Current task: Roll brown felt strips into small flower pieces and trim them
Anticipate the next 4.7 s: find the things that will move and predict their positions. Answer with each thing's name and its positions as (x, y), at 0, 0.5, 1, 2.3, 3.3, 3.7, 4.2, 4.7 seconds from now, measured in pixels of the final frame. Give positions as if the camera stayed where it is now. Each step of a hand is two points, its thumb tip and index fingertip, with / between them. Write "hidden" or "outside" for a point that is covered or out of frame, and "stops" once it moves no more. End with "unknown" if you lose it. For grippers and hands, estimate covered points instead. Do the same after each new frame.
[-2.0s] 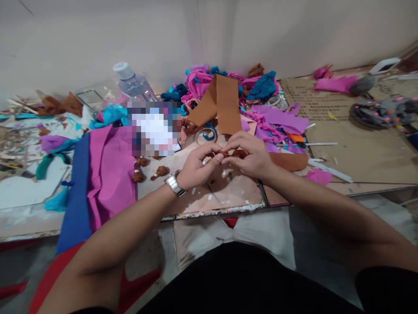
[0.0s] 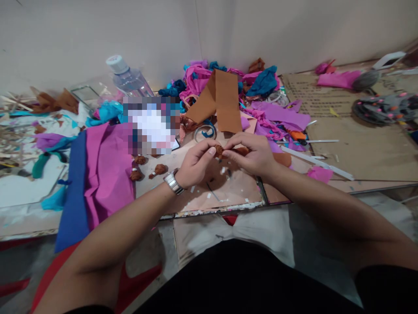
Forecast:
left hand: (217, 149)/(221, 152) (219, 151)/(224, 154) (221, 152)/(221, 155) (219, 152)/(229, 155) (219, 147)/(216, 154) (221, 150)/(218, 149) stops

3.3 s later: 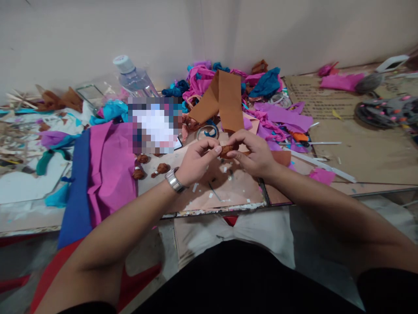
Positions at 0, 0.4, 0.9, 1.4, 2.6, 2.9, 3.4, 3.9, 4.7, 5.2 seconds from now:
left hand: (223, 148)/(219, 154) (224, 150)/(221, 149) (223, 147)/(223, 148) (223, 147)/(223, 148) (226, 151)/(226, 152) (221, 146)/(223, 147) (221, 146)/(224, 148) (223, 149)/(230, 152) (222, 150)/(226, 151) (220, 147)/(224, 149)
right hand: (228, 156)/(228, 149) (226, 158)/(226, 149) (224, 161)/(228, 149) (226, 154)/(229, 155) (224, 160)/(223, 149) (225, 156)/(228, 149) (225, 153)/(229, 153) (226, 159)/(219, 147) (226, 159)/(223, 146) (227, 155)/(227, 148)

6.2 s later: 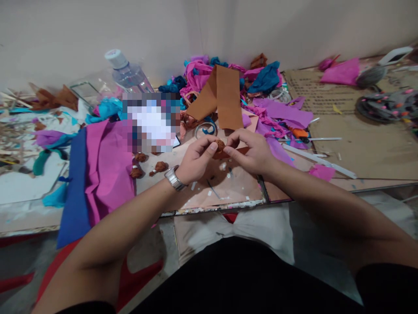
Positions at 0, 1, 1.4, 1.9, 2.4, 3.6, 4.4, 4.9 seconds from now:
left hand: (218, 144)/(221, 147) (216, 139)/(215, 145) (212, 136)/(210, 145) (218, 146)/(215, 148) (213, 141)/(211, 146) (211, 145)/(210, 149) (211, 135)/(209, 151) (210, 142)/(211, 149)
right hand: (225, 150)/(228, 148) (229, 146)/(225, 135) (230, 145)/(225, 136) (226, 151)/(217, 146) (228, 148)/(220, 145) (227, 152)/(218, 151) (228, 145)/(222, 137) (229, 145)/(223, 135)

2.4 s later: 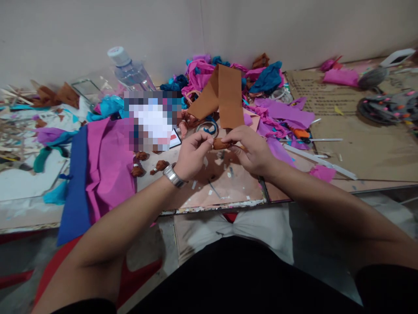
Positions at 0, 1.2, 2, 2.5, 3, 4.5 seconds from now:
partly rolled brown felt strip: (221, 145) (221, 149) (225, 143) (225, 143) (227, 142) (231, 149)
right hand: (229, 148)/(222, 144) (229, 151)/(219, 150) (230, 145)/(223, 137) (230, 145)/(225, 135) (230, 141)/(227, 134) (230, 135)/(230, 138)

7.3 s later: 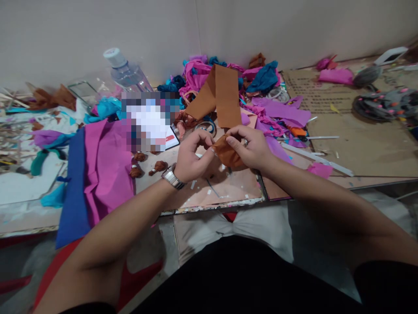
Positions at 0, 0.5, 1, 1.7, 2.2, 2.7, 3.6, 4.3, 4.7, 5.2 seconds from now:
left hand: (217, 147)/(209, 147) (218, 148)/(208, 149) (217, 148)/(208, 150) (224, 149)/(221, 142) (220, 146)/(224, 138) (221, 147)/(218, 139) (222, 147)/(223, 146) (223, 146)/(220, 145) (221, 145)/(223, 150) (220, 147)/(226, 146)
right hand: (226, 138)/(225, 139) (226, 139)/(225, 140) (227, 138)/(226, 139) (222, 154)/(220, 145) (222, 155)/(224, 143) (222, 148)/(224, 145) (222, 150)/(221, 141) (223, 149)/(218, 140) (222, 154)/(221, 144) (223, 151)/(215, 141)

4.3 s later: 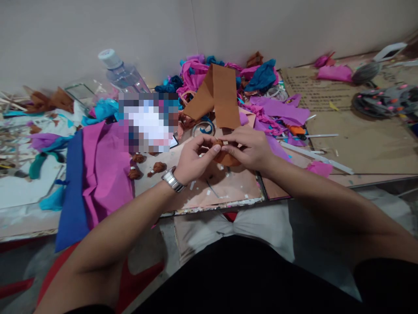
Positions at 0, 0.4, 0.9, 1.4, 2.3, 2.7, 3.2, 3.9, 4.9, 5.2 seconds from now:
partly rolled brown felt strip: (223, 153) (223, 155) (222, 155) (220, 145) (221, 146) (220, 147) (221, 147) (221, 146) (227, 156) (227, 156)
left hand: (221, 146)/(219, 145) (219, 145)/(221, 150) (218, 147)/(224, 146) (212, 140)/(204, 142) (205, 143)/(204, 145) (207, 143)/(205, 144) (204, 141)/(205, 146) (206, 141)/(204, 145) (221, 151)/(220, 140) (219, 149)/(220, 139)

